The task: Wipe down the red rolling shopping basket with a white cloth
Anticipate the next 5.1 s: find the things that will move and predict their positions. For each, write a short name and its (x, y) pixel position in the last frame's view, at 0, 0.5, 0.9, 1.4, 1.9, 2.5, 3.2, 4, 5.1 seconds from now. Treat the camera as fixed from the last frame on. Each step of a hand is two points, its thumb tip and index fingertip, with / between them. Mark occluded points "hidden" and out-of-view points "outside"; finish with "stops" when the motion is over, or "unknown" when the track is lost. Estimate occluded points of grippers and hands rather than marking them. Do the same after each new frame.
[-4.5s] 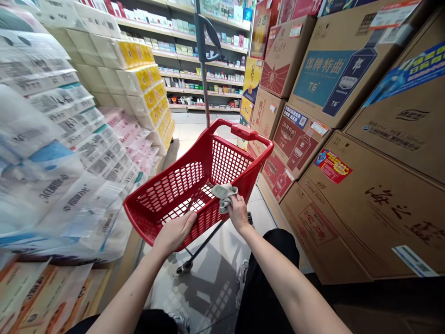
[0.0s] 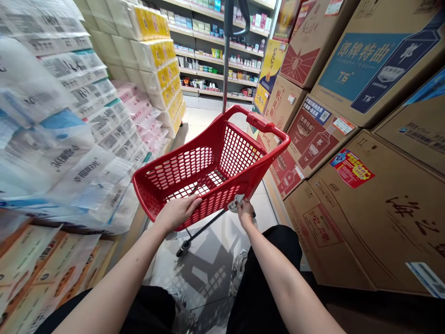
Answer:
white cloth: (237, 202) (236, 199) (236, 197) (221, 202) (207, 207) (215, 198) (207, 206) (249, 173) (191, 213)
left hand: (201, 202)/(199, 203) (201, 201)/(202, 200) (203, 201)/(202, 200) (198, 195)/(202, 198) (178, 194)/(188, 193) unknown

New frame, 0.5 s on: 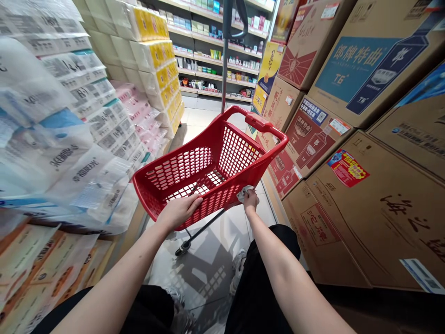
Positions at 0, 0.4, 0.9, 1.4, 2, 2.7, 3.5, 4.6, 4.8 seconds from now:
white cloth: (235, 199) (234, 197) (220, 202) (206, 206) (214, 197) (206, 205) (248, 173) (190, 212) (204, 207)
left hand: (200, 201)/(201, 200) (202, 200)/(201, 200) (197, 194)/(201, 197) (178, 193)/(187, 192) unknown

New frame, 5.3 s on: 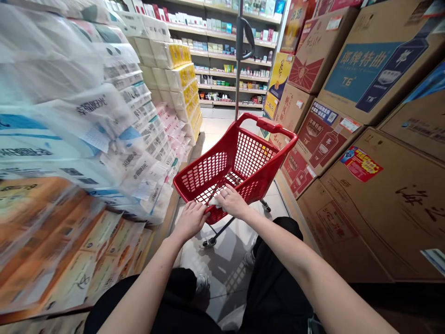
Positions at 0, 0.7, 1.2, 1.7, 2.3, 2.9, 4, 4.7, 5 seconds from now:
red rolling shopping basket: (235, 171) (236, 174) (229, 175) (229, 168) (232, 167) (228, 166) (222, 168) stops
white cloth: (217, 200) (222, 202) (243, 185) (223, 202) (224, 204) (235, 182) (229, 198) (235, 188) (246, 164)
left hand: (208, 213)/(207, 213) (211, 219)/(209, 218) (215, 224)/(211, 224) (219, 215)/(218, 214) (219, 215)/(218, 213) (223, 213)/(220, 214) (225, 213)/(219, 214) (234, 206)/(231, 201) (230, 207)/(227, 202)
right hand: (220, 201)/(217, 198) (225, 203)/(224, 198) (245, 188)/(244, 181) (228, 203)/(222, 198) (226, 203)/(225, 199) (238, 180)/(238, 179) (230, 195)/(226, 193) (238, 185)/(234, 183) (248, 161)/(245, 159)

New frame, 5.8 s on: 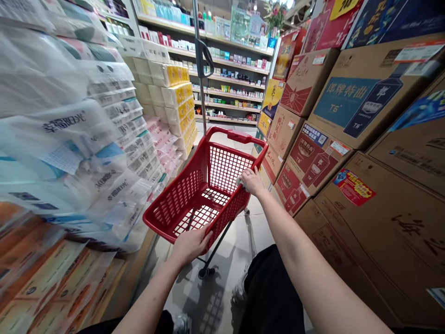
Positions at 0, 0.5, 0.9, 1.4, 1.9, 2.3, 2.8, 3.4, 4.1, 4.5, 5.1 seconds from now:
red rolling shopping basket: (209, 189) (211, 190) (213, 193) (214, 195) (215, 194) (215, 195) (216, 193) (219, 193) stops
white cloth: (241, 180) (216, 208) (244, 186) (233, 199) (231, 201) (235, 201) (244, 199) (255, 196) (253, 201) (257, 193) (255, 201)
left hand: (211, 232)/(209, 225) (206, 232)/(206, 224) (207, 239)/(206, 233) (205, 241)/(205, 233) (208, 239)/(206, 235) (208, 244)/(206, 236) (208, 243)/(208, 236) (216, 245)/(217, 237) (224, 243)/(225, 237) stops
right hand: (240, 178)/(240, 178) (220, 207)/(217, 203) (247, 186)/(243, 181) (240, 199)/(235, 192) (235, 202)/(232, 194) (236, 201)/(233, 195) (258, 190)/(255, 186) (258, 188)/(257, 184) (259, 190)/(256, 191) (263, 182)/(261, 181) (258, 193)/(255, 189)

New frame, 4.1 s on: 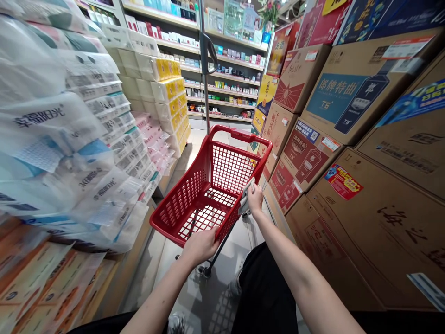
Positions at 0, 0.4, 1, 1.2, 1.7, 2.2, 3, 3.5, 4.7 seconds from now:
red rolling shopping basket: (215, 189) (214, 189) (214, 189) (213, 188) (213, 188) (215, 185) (214, 188) (211, 196) (193, 198)
white cloth: (246, 198) (250, 189) (248, 198) (238, 214) (238, 200) (241, 191) (243, 193) hidden (229, 216)
left hand: (216, 240)/(217, 234) (214, 241)/(215, 235) (214, 240)/(216, 232) (214, 239)/(216, 231) (213, 237)/(215, 229) (218, 232)/(217, 226) (222, 240)/(216, 238) (209, 254)/(200, 249) (197, 248)/(189, 253)
right hand: (251, 187)/(249, 187) (256, 179)/(254, 178) (251, 190)/(248, 186) (241, 204)/(237, 203) (226, 206)/(223, 197) (232, 193)/(229, 193) (236, 196)/(233, 195) unknown

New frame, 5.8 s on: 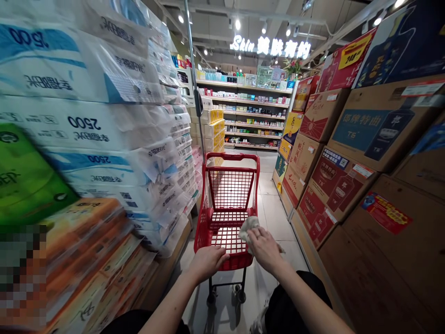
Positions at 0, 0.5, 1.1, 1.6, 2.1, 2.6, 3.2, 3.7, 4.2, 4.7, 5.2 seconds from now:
red rolling shopping basket: (227, 211) (230, 211) (226, 210) (221, 210) (218, 213) (219, 213) (222, 212) (224, 209) stops
white cloth: (249, 229) (248, 247) (242, 250) (229, 253) (218, 263) (223, 266) (205, 271) (221, 264) (223, 269) (205, 269) (223, 262)
left hand: (229, 255)/(222, 260) (230, 253)/(224, 257) (227, 253)/(221, 258) (220, 256)/(215, 262) (204, 262)/(199, 269) (201, 264)/(198, 271) (203, 264)/(205, 259) (210, 258)/(211, 254) (200, 262)/(205, 258) (202, 262)/(207, 257) (208, 257)/(212, 250)
right hand: (253, 242)/(250, 233) (248, 250)/(244, 246) (248, 252)/(241, 246) (233, 255)/(231, 253) (224, 263)/(222, 262) (227, 265)/(226, 263) (211, 271)/(211, 268) (227, 263)/(227, 263) (230, 267)/(230, 268) (212, 269)/(211, 266) (229, 260)/(229, 261)

